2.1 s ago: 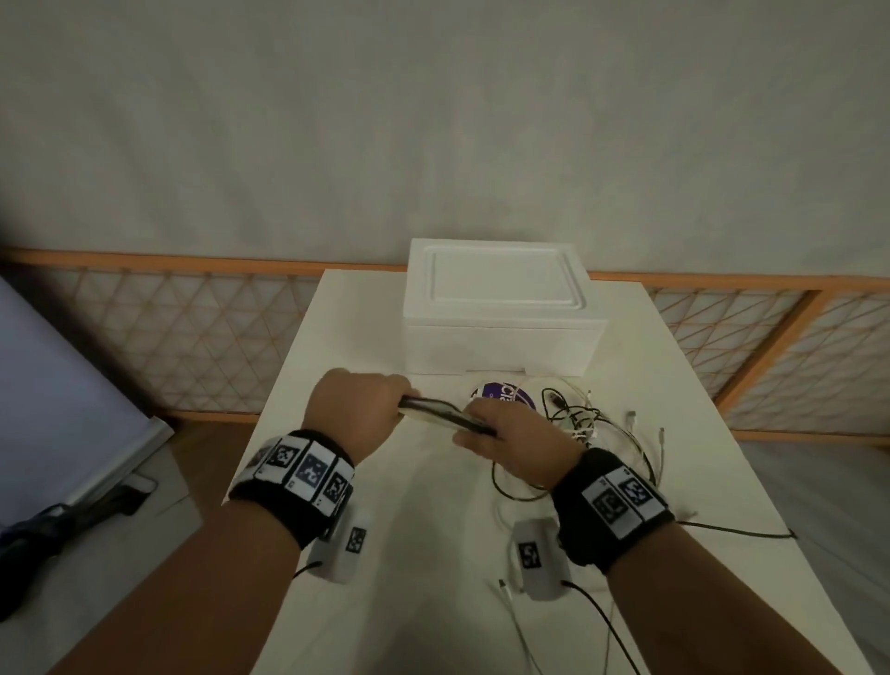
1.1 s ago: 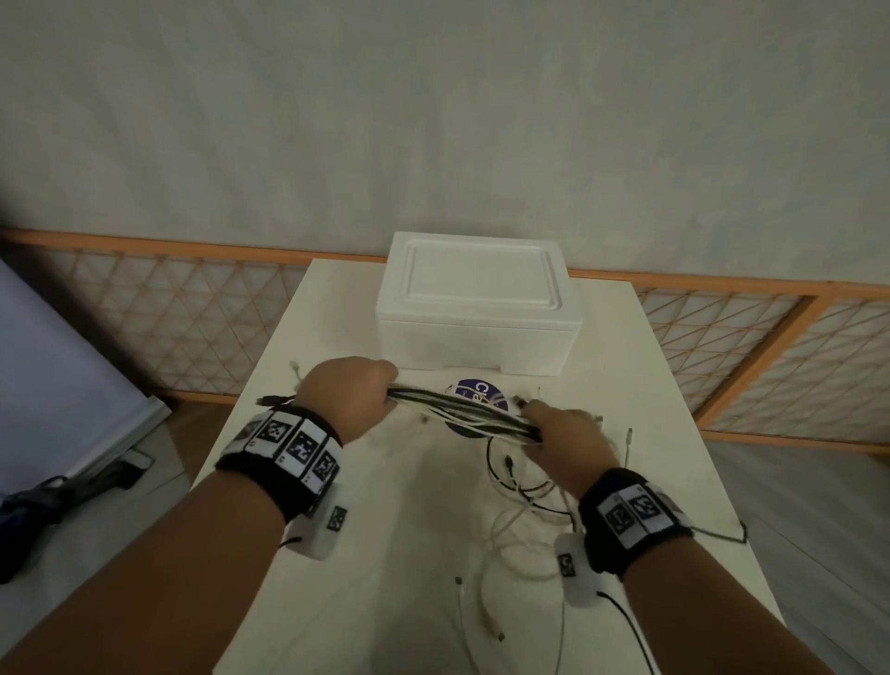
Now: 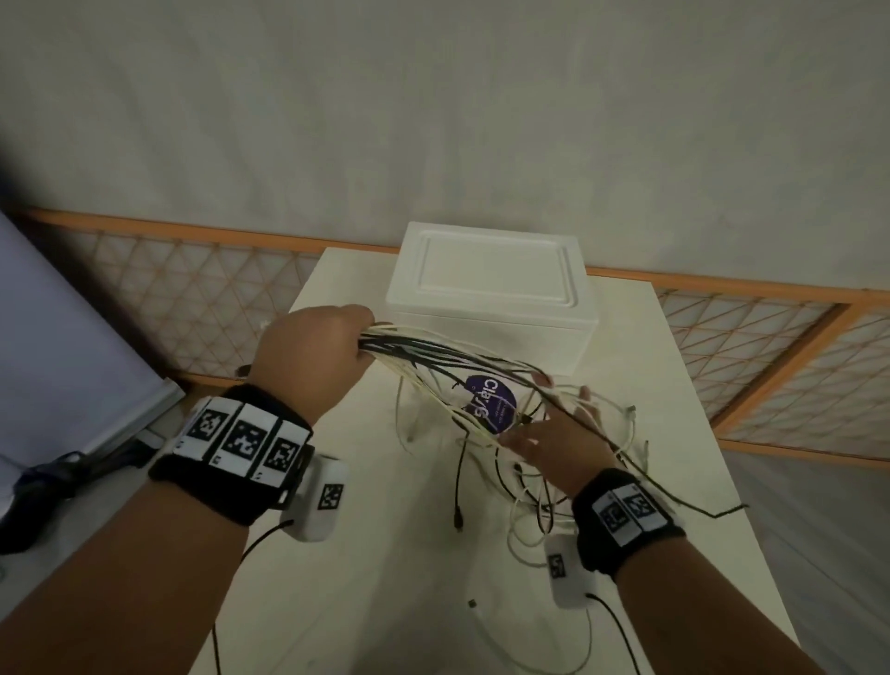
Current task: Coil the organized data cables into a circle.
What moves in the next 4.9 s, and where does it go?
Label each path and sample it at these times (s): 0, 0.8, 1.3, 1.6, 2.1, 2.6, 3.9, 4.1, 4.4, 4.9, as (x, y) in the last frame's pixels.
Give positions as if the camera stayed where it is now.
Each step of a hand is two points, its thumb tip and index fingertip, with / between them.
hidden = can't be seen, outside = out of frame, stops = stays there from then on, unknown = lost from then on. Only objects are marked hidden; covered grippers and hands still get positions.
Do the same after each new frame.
bundle of black and white data cables: (448, 372) (440, 348) (477, 346) (504, 317) (483, 351) (484, 319) (483, 338) (482, 363) (502, 372) (514, 334)
left hand: (355, 351)/(352, 354) (324, 279)/(326, 292) (374, 290)/(377, 303) (473, 320)/(475, 334) (486, 390)/(491, 335) (435, 266)/(467, 230) (414, 249)/(429, 241) (432, 317)/(443, 311) (489, 387)/(498, 346) (478, 398)/(469, 411)
right hand: (501, 434)/(505, 435) (559, 420)/(569, 447) (605, 465)/(600, 450) (481, 362)/(497, 302) (488, 354)/(481, 333) (502, 430)/(501, 436) (563, 527)/(556, 499) (542, 452)/(520, 447) (506, 379)/(491, 324) (559, 336)/(531, 322)

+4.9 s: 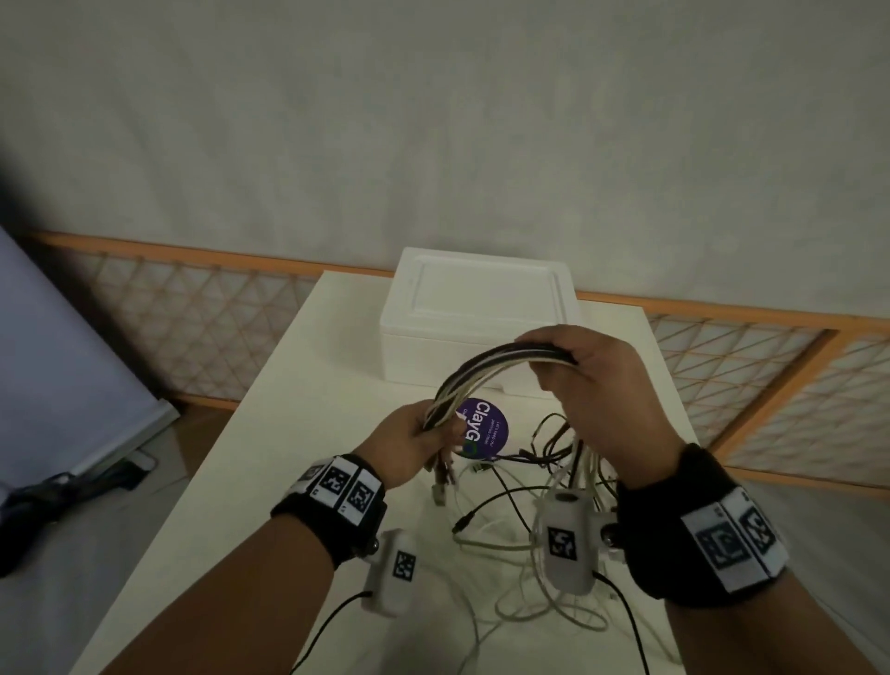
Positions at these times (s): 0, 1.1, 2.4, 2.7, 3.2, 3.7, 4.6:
bundle of black and white data cables: (501, 358) (440, 416) (425, 402) (427, 399) (426, 401) (402, 401) (399, 417)
left hand: (466, 420)/(457, 434) (399, 369)/(416, 364) (397, 349)/(436, 357) (405, 341)/(436, 342) (402, 361)/(441, 368) (375, 349)/(421, 354) (405, 376)/(429, 383)
right hand: (543, 360)/(515, 346) (461, 419)/(469, 425) (442, 405)/(441, 396) (438, 405)/(442, 407) (433, 404)/(428, 384) (430, 394)/(420, 375) (423, 407)/(414, 385)

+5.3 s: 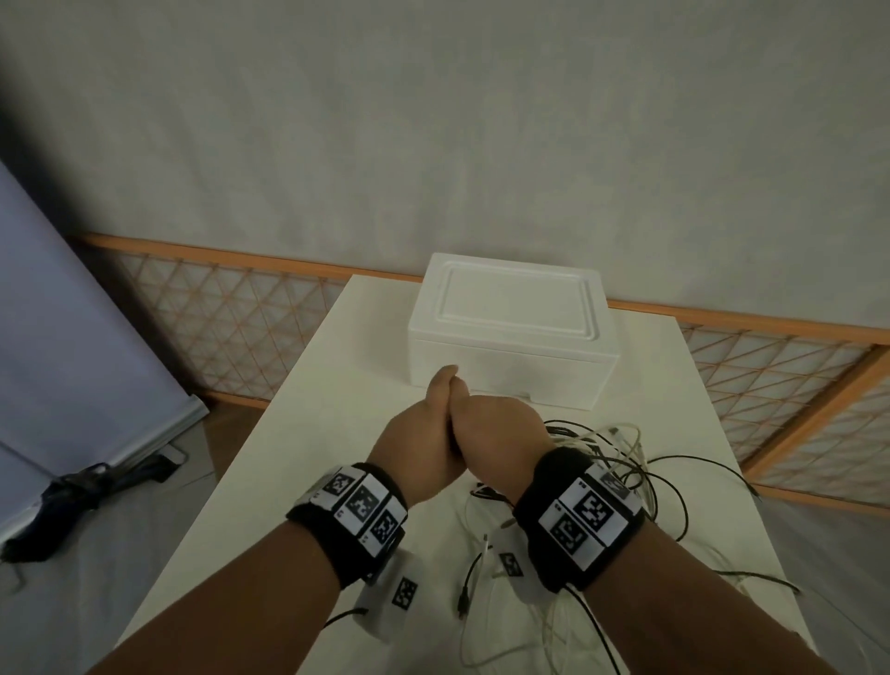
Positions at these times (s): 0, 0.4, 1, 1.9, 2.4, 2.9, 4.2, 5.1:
bundle of black and white data cables: (584, 448) (457, 445) (582, 456) (492, 432) (495, 424) (468, 441) (457, 416) (441, 406)
left hand: (470, 438)/(450, 356) (457, 446)/(453, 377) (455, 510)/(474, 391) (436, 420)/(423, 425) (417, 418)/(408, 425) (446, 428)/(439, 438) (444, 468)/(423, 457) (461, 466)/(447, 478)
right hand: (475, 422)/(458, 388) (474, 443)/(456, 406) (476, 443)/(482, 445) (537, 452)/(551, 461) (574, 491)/(597, 409) (467, 436)/(466, 430) (477, 428)/(503, 436) (439, 390)/(459, 390)

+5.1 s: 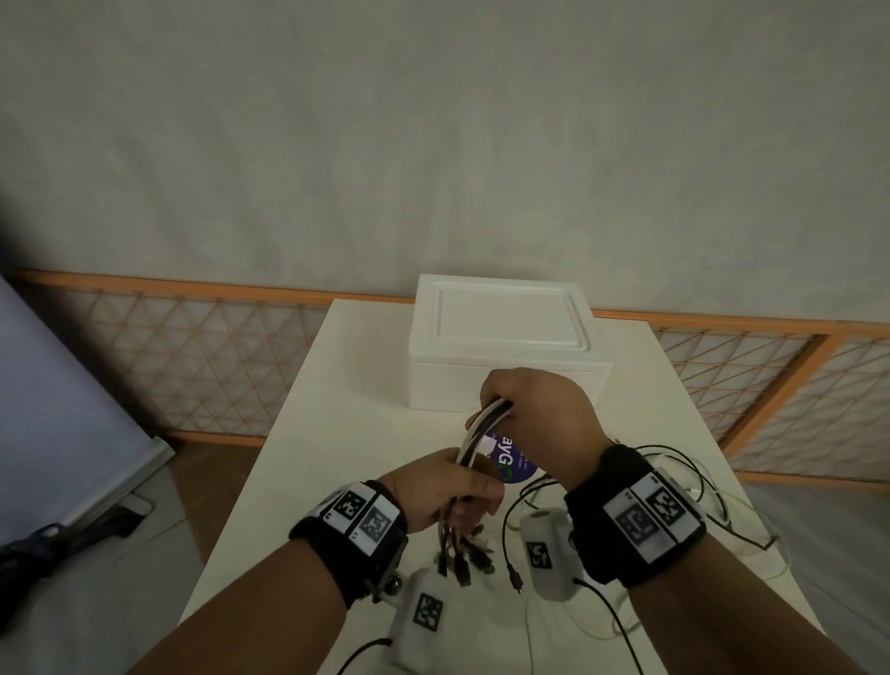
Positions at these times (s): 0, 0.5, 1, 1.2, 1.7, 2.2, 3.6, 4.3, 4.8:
bundle of black and white data cables: (476, 433) (464, 417) (478, 421) (467, 429) (473, 512) (474, 492) (455, 449) (433, 419) (476, 450)
left hand: (507, 491)/(493, 505) (510, 431)/(532, 399) (497, 460)/(520, 374) (481, 470)/(510, 387) (451, 483)/(463, 414) (490, 521)/(461, 450) (436, 467)/(434, 457) (418, 418)/(415, 419) (439, 470)/(455, 462)
right hand: (469, 416)/(489, 415) (487, 438)/(471, 423) (474, 482)/(463, 471) (483, 506)/(476, 501) (513, 544)/(516, 536) (523, 495)/(518, 490) (508, 463)/(495, 465) (562, 503)/(552, 510) (509, 505)/(499, 469)

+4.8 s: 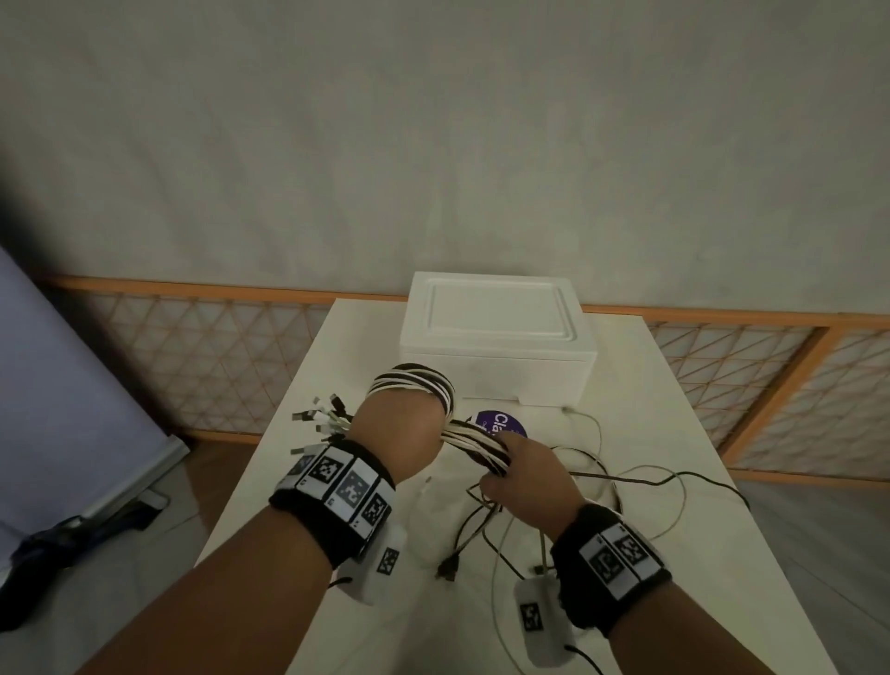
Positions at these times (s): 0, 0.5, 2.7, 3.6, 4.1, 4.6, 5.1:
bundle of black and white data cables: (452, 426) (476, 411) (438, 428) (444, 441) (470, 429) (460, 415) (462, 411)
left hand: (416, 443)/(428, 433) (495, 458)/(472, 460) (475, 435)/(471, 431) (469, 466)/(459, 464) (501, 478)/(487, 477) (484, 467)/(485, 463) (482, 459)/(487, 452)
right hand: (484, 477)/(476, 446) (526, 388)/(512, 377) (449, 505)/(452, 501) (463, 457)/(467, 460) (471, 393)/(458, 403) (487, 401)/(486, 378) (541, 420)/(541, 416)

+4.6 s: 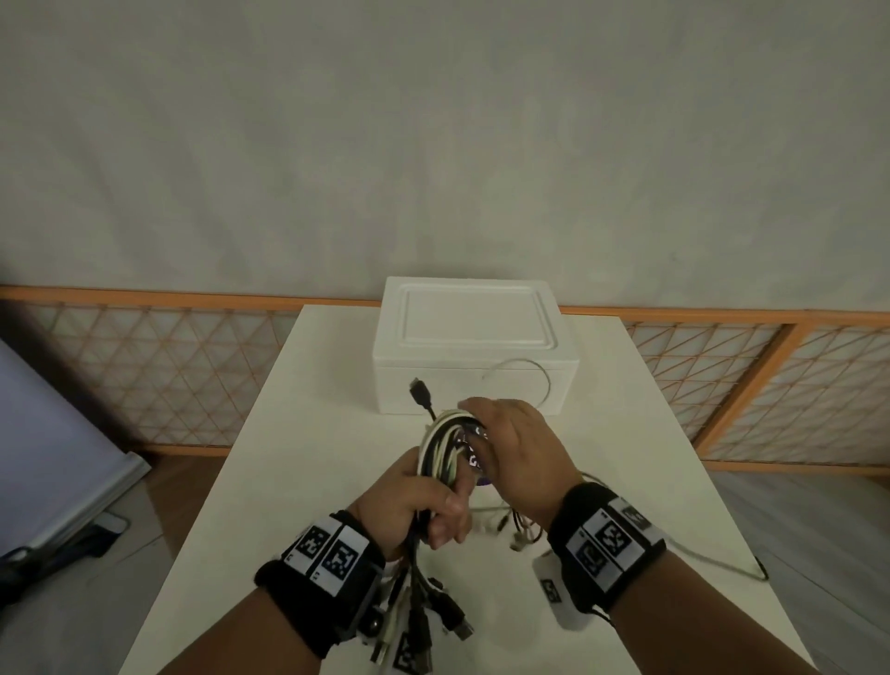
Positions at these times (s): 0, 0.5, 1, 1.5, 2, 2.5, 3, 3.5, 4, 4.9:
bundle of black and white data cables: (439, 448) (442, 438) (414, 428) (382, 405) (394, 428) (399, 436) (363, 454) (357, 450) (336, 447) (341, 388)
left hand: (468, 510)/(469, 504) (465, 505)/(471, 497) (444, 486)/(444, 477) (394, 458)/(394, 454) (406, 481)/(404, 469) (399, 511)/(402, 500) (367, 461)/(349, 479) (340, 437)/(334, 467) (350, 457)/(324, 472) (336, 376)/(334, 405)
right hand: (469, 430)/(467, 403) (526, 439)/(525, 434) (513, 441)/(543, 415) (507, 416)/(561, 377) (472, 459)/(470, 479) (518, 429)/(510, 395) (543, 420)/(548, 383) (524, 472)/(535, 458) (564, 518)/(575, 451) (520, 504)/(526, 479)

